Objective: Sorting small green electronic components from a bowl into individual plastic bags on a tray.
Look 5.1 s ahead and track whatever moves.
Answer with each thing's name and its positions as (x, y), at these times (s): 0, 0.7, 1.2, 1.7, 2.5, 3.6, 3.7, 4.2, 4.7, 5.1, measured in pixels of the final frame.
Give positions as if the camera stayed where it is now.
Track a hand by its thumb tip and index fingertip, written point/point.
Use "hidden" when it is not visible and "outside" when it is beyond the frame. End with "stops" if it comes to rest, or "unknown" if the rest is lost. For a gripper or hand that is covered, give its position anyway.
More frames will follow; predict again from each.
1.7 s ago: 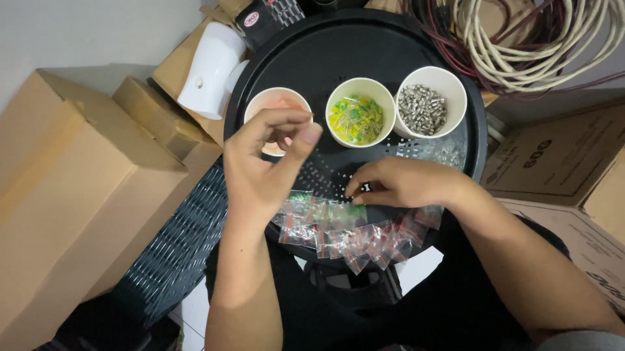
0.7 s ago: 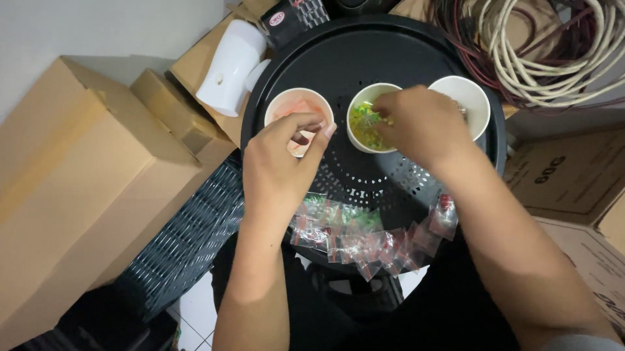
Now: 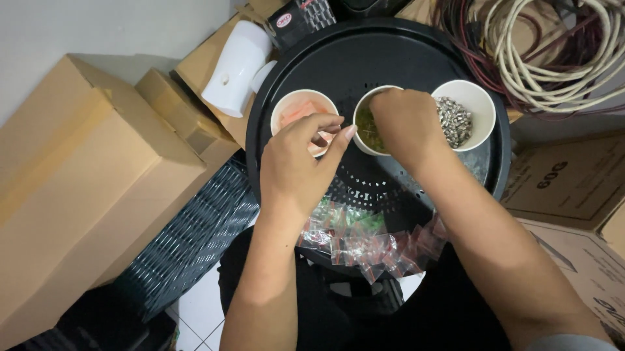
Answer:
small green LED: hidden (379, 115) (375, 115) (385, 124) (390, 121) (375, 135) (373, 136) (358, 152) hidden hidden
left hand: (350, 129)/(341, 121) (354, 129)/(344, 121) (358, 131)/(355, 120) (380, 126)/(385, 117) (386, 128)/(385, 126) (371, 131)/(366, 132) (369, 131)/(366, 133) (354, 159)/(351, 163) (323, 166)/(338, 165) (317, 169)/(335, 163)
right hand: (394, 112)/(390, 120) (386, 120)/(386, 111) (385, 125)/(377, 99) (390, 131)/(385, 119) (396, 125)/(386, 112) (396, 127)/(391, 130) (397, 127)/(392, 130) (407, 101)/(401, 101) (396, 110)/(395, 113) (395, 113)/(394, 114)

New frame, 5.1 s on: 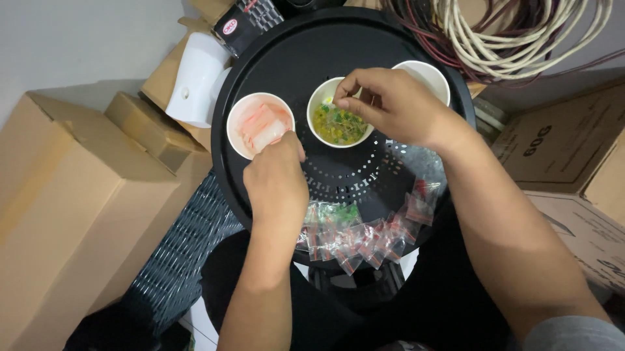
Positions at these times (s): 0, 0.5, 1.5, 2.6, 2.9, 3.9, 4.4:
left hand: (280, 169)/(297, 161) (280, 178)/(296, 168) (290, 158)/(299, 162) (306, 118)/(308, 113) (310, 151)/(311, 148) (297, 165)/(300, 157) (298, 172)/(301, 165)
right hand: (339, 104)/(339, 105) (340, 106)/(338, 106) (343, 96)/(342, 96) (337, 100)/(334, 89) (345, 111)/(337, 99) stops

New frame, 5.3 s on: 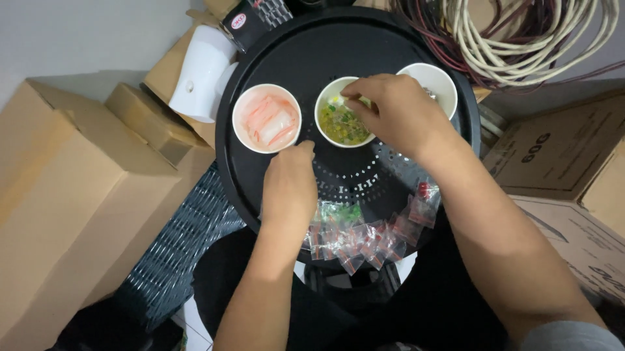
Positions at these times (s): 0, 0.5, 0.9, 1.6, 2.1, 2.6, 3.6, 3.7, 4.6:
left hand: (308, 160)/(309, 150) (309, 129)/(313, 121) (304, 120)/(307, 110) (318, 120)/(316, 105) (329, 124)/(323, 112) (321, 124)/(314, 113) (314, 121)/(315, 115) (313, 122)/(314, 116) (302, 126)/(303, 120)
right hand: (357, 104)/(347, 92) (353, 108)/(349, 110) (351, 111)/(348, 108) (345, 104)/(337, 79) (346, 99)/(341, 87) (344, 106)/(337, 105) (350, 97)/(346, 71) (353, 102)/(344, 75) (349, 110)/(346, 114)

